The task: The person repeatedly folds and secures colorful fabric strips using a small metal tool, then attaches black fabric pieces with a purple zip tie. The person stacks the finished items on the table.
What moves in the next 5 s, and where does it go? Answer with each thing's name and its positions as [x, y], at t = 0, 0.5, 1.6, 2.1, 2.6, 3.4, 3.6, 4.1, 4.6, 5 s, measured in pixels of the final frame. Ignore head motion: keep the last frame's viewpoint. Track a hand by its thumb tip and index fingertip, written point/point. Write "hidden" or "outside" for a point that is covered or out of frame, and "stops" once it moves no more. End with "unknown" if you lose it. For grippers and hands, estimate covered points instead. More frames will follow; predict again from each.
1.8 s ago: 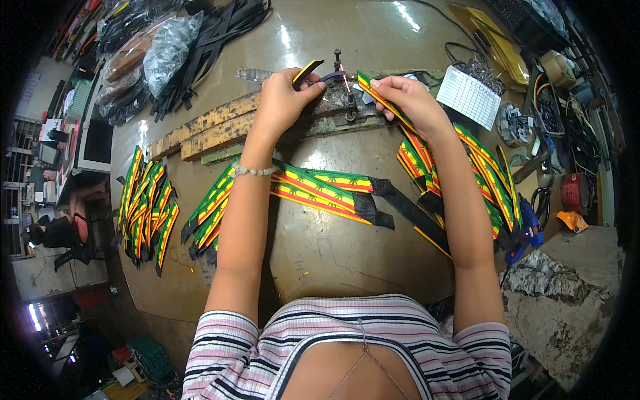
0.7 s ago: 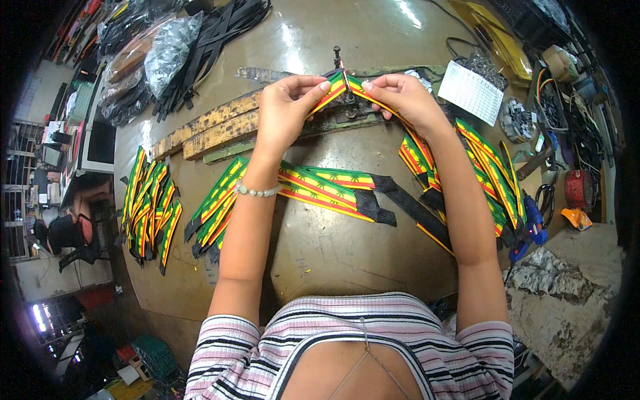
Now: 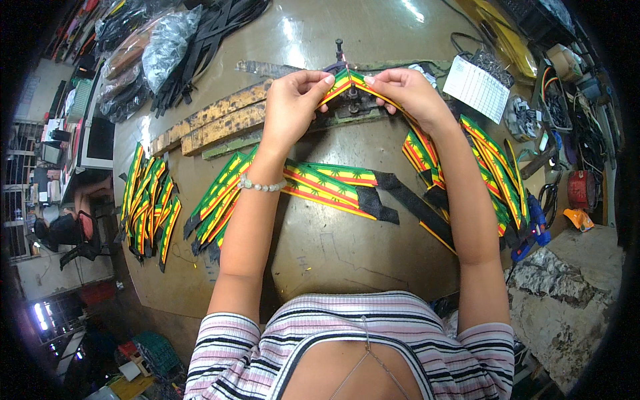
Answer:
green, yellow and red fabric strip: [330, 92] [330, 94] [269, 131] [297, 268] [298, 271] [291, 281] [290, 282] [295, 269] [233, 226] [233, 210]
green, yellow and red fabric strip: [400, 110] [401, 111] [425, 81] [370, 256] [376, 260] [370, 260] [370, 261] [366, 269] [330, 195] [342, 200]
green, yellow and red fabric strip: [420, 209] [420, 209] [420, 209] [420, 209] [420, 209] [420, 209] [420, 209] [420, 209] [442, 212] [445, 201]
left hand: [331, 80]/[329, 82] [331, 80]/[329, 84] [267, 116]/[266, 105] [315, 262]/[310, 253] [317, 263]/[311, 254] [319, 263]/[313, 257] [317, 263]/[312, 254] [318, 269]/[314, 262] [250, 165]/[232, 139] [182, 210]/[172, 200]
right hand: [364, 81]/[367, 89] [366, 80]/[368, 87] [401, 68]/[407, 56] [340, 259]/[342, 248] [337, 263]/[340, 251] [342, 273]/[326, 251] [344, 271]/[321, 252] [342, 278]/[341, 264] [431, 215]/[441, 194] [450, 208]/[452, 192]

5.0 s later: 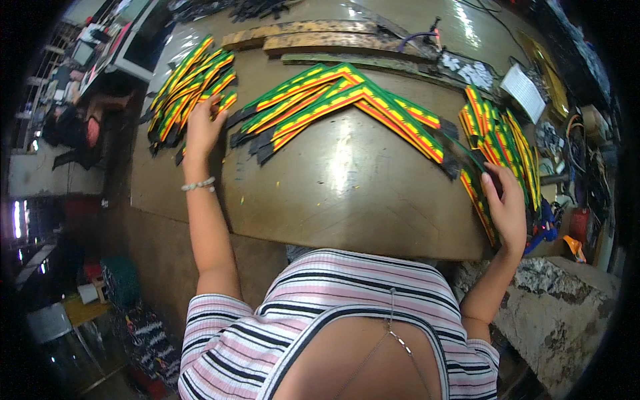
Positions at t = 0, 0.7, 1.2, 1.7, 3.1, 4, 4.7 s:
green, yellow and red fabric strip: [208, 120] [281, 18] [418, 40] [422, 45] [424, 47] [426, 49] [423, 36]
green, yellow and red fabric strip: [482, 170] [496, 110] [470, 84] [465, 87] [467, 88] [466, 90] [501, 59]
left hand: [225, 111]/[217, 98] [258, 31]/[263, 30] [419, 39]/[414, 35] [423, 43]/[417, 42] [424, 45]/[418, 46] [424, 46]/[419, 47] [413, 37]/[410, 25]
right hand: [487, 175]/[489, 165] [497, 87]/[488, 83] [451, 50]/[448, 60] [444, 53]/[444, 65] [444, 53]/[444, 64] [444, 54]/[442, 65] [507, 51]/[504, 53]

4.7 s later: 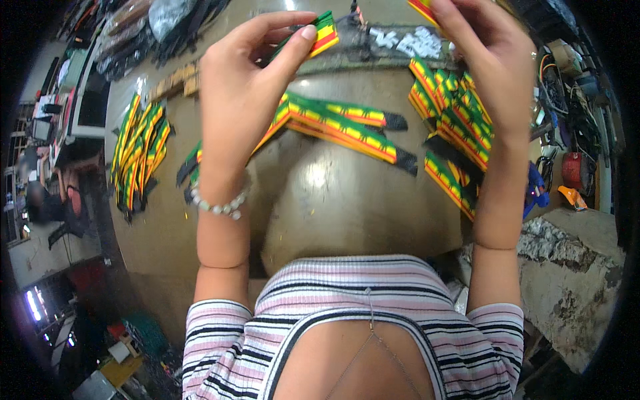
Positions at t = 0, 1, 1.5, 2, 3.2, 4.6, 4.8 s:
green, yellow and red fabric strip: [305, 45] [294, 221] [288, 224] [287, 221] [244, 141] [237, 142] [237, 142]
green, yellow and red fabric strip: [440, 22] [387, 211] [389, 211] [377, 207] [346, 125] [355, 134] [355, 134]
green, yellow and red fabric strip: [451, 186] [451, 186] [451, 186] [451, 186] [447, 172] [409, 52] [410, 55]
left hand: [311, 39]/[308, 23] [324, 200]/[322, 188] [326, 202]/[322, 189] [325, 202]/[322, 187] [274, 83]/[237, 62] [340, 27]/[335, 24] [340, 29]/[335, 28]
right hand: [444, 11]/[442, 13] [343, 197]/[344, 182] [346, 206]/[330, 183] [352, 210]/[329, 191] [448, 175]/[457, 159] [378, 26]/[382, 39] [376, 27]/[380, 40]

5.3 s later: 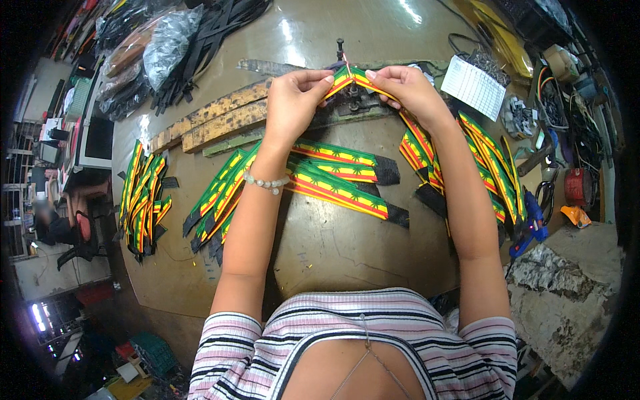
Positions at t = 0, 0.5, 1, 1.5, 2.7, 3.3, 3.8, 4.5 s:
green, yellow and red fabric strip: [332, 88] [332, 91] [333, 90] [333, 90] [304, 257] [307, 259] [307, 260] [305, 255]
green, yellow and red fabric strip: [402, 105] [401, 108] [401, 109] [402, 112] [373, 257] [391, 264] [389, 265] [377, 266]
left hand: [331, 79]/[328, 77] [332, 82]/[328, 79] [335, 82]/[330, 77] [333, 82]/[329, 79] [328, 260]/[322, 242] stops
right hand: [365, 74]/[368, 85] [363, 77]/[370, 88] [365, 75]/[372, 89] [366, 78]/[369, 88] [350, 253]/[350, 240] [349, 255]/[344, 236] [359, 262]/[338, 247] [364, 264]/[359, 243]

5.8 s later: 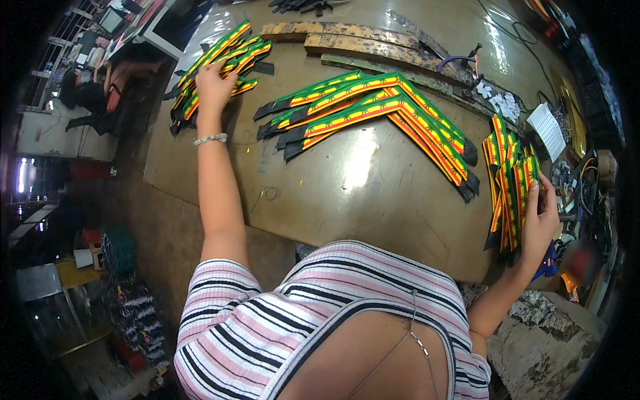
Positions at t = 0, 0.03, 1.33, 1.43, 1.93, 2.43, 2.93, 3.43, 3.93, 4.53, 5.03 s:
green, yellow and red fabric strip: hidden hidden hidden [175, 34] [467, 160] [439, 130] [404, 102] [377, 76] [384, 76] [473, 156] [402, 76]
green, yellow and red fabric strip: [530, 185] [530, 183] [605, 143] [608, 151] [513, 186] [506, 139] [481, 102] [416, 37] [420, 37] [529, 181] [518, 134]
left hand: [232, 73]/[224, 62] [232, 74]/[223, 63] [201, 44]/[199, 42] [172, 30]/[166, 28] [520, 165]/[507, 163] [504, 100]/[484, 101] [444, 41]/[433, 47] [374, 25]/[375, 30] [387, 25]/[388, 31] [522, 150]/[515, 151] [440, 54]/[432, 63]
right hand: [536, 185]/[538, 177] [534, 184]/[535, 177] [613, 148]/[608, 132] unknown

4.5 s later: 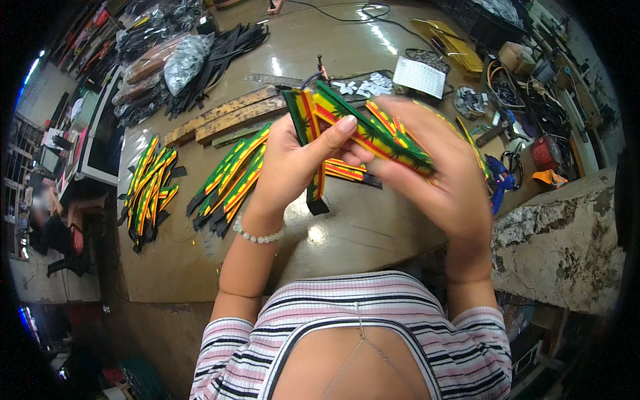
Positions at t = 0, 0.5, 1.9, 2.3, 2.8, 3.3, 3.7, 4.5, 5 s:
green, yellow and red fabric strip: [313, 155] [263, 128] [315, 91] [317, 91] [318, 91] [318, 92] [319, 93] [291, 218] [291, 245]
green, yellow and red fabric strip: [380, 135] [395, 101] [365, 104] [365, 105] [366, 104] [365, 105] [367, 106] [362, 199] [361, 233]
left hand: [346, 119]/[354, 123] [281, 91]/[282, 101] [314, 80]/[310, 84] [315, 80]/[311, 84] [315, 81]/[310, 84] [315, 83]/[310, 86] [315, 84]/[311, 85] [307, 208]/[302, 202] [312, 227]/[309, 221]
right hand: [387, 172]/[393, 122] [365, 74]/[366, 68] [336, 81]/[337, 88] [335, 83]/[336, 88] [336, 83]/[336, 87] [335, 83]/[336, 88] [336, 83]/[336, 87] [338, 191]/[336, 173] [331, 223]/[332, 214]

